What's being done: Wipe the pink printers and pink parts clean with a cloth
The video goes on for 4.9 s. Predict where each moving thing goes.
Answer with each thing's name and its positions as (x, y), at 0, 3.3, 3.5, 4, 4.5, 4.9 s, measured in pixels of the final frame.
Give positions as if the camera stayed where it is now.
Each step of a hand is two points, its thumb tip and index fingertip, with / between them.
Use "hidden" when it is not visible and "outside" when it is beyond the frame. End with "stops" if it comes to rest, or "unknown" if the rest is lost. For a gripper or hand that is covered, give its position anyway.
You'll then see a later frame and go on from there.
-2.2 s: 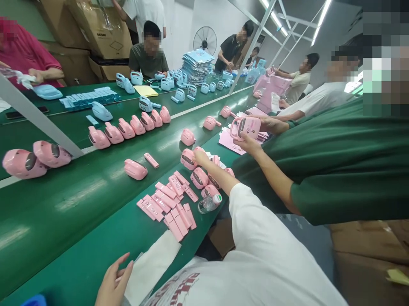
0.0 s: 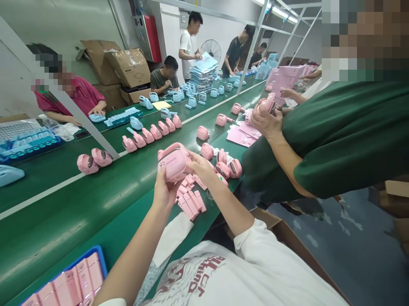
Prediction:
pink printer with handle: (174, 164) (145, 209) stops
white cloth: (171, 238) (175, 236) (177, 237) (166, 254) (171, 235) (178, 221)
left hand: (166, 164)/(170, 161) (163, 259)/(163, 247) (163, 262)/(166, 252) (155, 259)/(158, 252) (156, 242)/(156, 230) (174, 231)/(172, 229)
right hand: (185, 163)/(179, 153) (193, 177)/(191, 174) (176, 212)/(173, 207) (169, 261)/(174, 252) (177, 232)/(175, 230) (178, 221)/(178, 214)

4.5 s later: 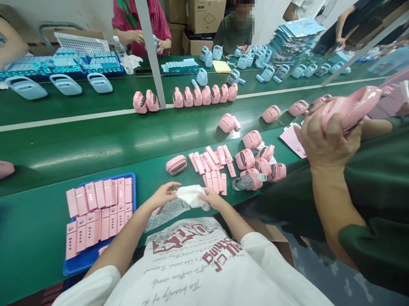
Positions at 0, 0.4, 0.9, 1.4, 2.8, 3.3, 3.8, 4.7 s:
pink printer with handle: (176, 165) (176, 165) (176, 165) (176, 165) hidden (177, 165) (179, 172) (185, 196)
white cloth: (191, 196) (201, 189) (188, 197) (222, 196) (257, 188) (212, 187) (196, 164) (214, 182)
left hand: (178, 194)/(179, 185) (196, 194)/(192, 191) (194, 194)/(193, 193) (215, 168)/(211, 162) (259, 134)/(255, 126) (173, 170)/(170, 162) (174, 163)/(175, 165) (157, 173)/(166, 176)
right hand: (198, 197)/(195, 194) (202, 189)/(201, 182) (190, 203)/(189, 185) (222, 194)/(219, 196) (256, 172)/(256, 165) (216, 181)/(213, 178) (193, 170)/(190, 165) (199, 208)/(191, 171)

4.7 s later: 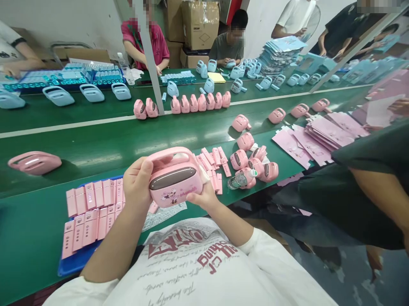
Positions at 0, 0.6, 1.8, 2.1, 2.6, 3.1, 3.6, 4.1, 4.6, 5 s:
pink printer with handle: (174, 178) (177, 170) (171, 159) (176, 159) (175, 162) (181, 164) (175, 164) (180, 167) (172, 157) (170, 161)
white cloth: (203, 173) (188, 154) (174, 166) (198, 159) (191, 153) (205, 155) (180, 161) (207, 156) (177, 169) (177, 171)
left hand: (151, 161)/(160, 166) (184, 191)/(167, 167) (174, 171)/(170, 156) (158, 157)/(174, 156) (166, 160)/(179, 155) (166, 160)/(186, 160) (165, 164)/(184, 160) (165, 163)/(189, 166) (154, 160)/(179, 158) (155, 163)/(181, 158)
right hand: (188, 193)/(183, 165) (201, 170)/(189, 162) (183, 189)/(173, 169) (199, 177)/(198, 156) (178, 180)/(174, 162) (207, 167)/(199, 149) (185, 192)/(173, 174) (210, 168)/(203, 147) (181, 201)/(168, 186) (182, 200)/(170, 189)

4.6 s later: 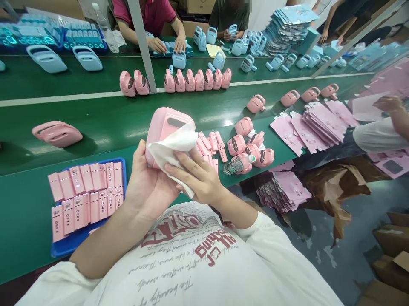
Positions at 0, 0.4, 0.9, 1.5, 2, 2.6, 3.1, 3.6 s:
pink printer with handle: (169, 136) (170, 139) (168, 144) (187, 149) (179, 159) (173, 152) (171, 153) (167, 154)
white cloth: (174, 151) (174, 154) (191, 153) (191, 129) (176, 141) (187, 132) (186, 141) (209, 155)
left hand: (147, 141)/(177, 139) (149, 144)/(178, 140) (146, 142)/(179, 141) (189, 174)/(168, 138) (182, 173)/(165, 147) (175, 163)/(168, 150) (172, 166)/(165, 152) (163, 176)/(157, 149)
right hand: (179, 186)/(164, 171) (180, 185)/(167, 173) (198, 175)/(185, 165) (218, 123)/(194, 128) (191, 161)/(169, 157) (188, 160)/(175, 143) (199, 169)/(183, 157) (218, 159)/(206, 148)

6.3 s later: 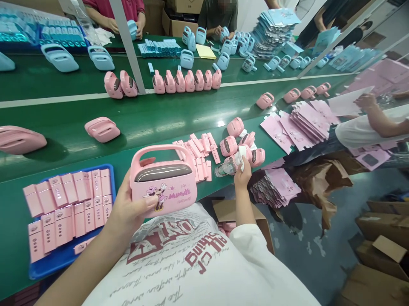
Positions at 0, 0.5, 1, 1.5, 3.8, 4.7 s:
pink printer with handle: (163, 180) (176, 182) (178, 193) (181, 202) (106, 121) (122, 120)
pink printer with handle: (102, 129) (102, 129) (102, 129) (102, 129) (102, 129) (65, 108)
white cloth: (242, 158) (193, 160) (179, 166) (190, 177) (183, 158) (161, 141)
flat pink part: hidden hidden hidden hidden (173, 137) (152, 123)
left hand: (158, 195)/(152, 162) (172, 193)/(165, 166) (168, 204)/(167, 171) (169, 208)/(170, 167) (117, 130)/(101, 125) (117, 173)/(121, 169)
right hand: (242, 163)/(242, 157) (196, 192)/(182, 174) (199, 202)/(176, 189) (223, 194)/(188, 185) (177, 149)/(181, 149) (155, 132)/(159, 131)

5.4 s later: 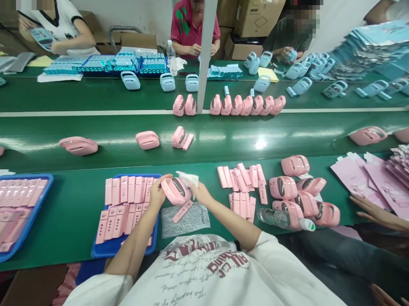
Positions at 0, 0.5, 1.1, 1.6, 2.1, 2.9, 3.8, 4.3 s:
pink printer with handle: (175, 190) (178, 220) (233, 281) (261, 257) outside (234, 262) (238, 239) (256, 258)
white cloth: (188, 180) (186, 208) (230, 207) (258, 206) (263, 210) (234, 226) (236, 195) (264, 212)
left hand: (169, 180)/(171, 177) (173, 189)/(173, 176) (216, 206)/(215, 190) (219, 240)/(203, 199) (231, 263)/(208, 207) (221, 226)/(203, 189) (212, 190)/(221, 184) (204, 193)/(221, 193)
right hand: (188, 180)/(185, 179) (191, 233)/(175, 211) (233, 221)/(207, 199) (256, 223)/(232, 192) (257, 243)/(238, 204) (251, 267)/(223, 220) (221, 224)/(212, 202) (267, 225)/(235, 217)

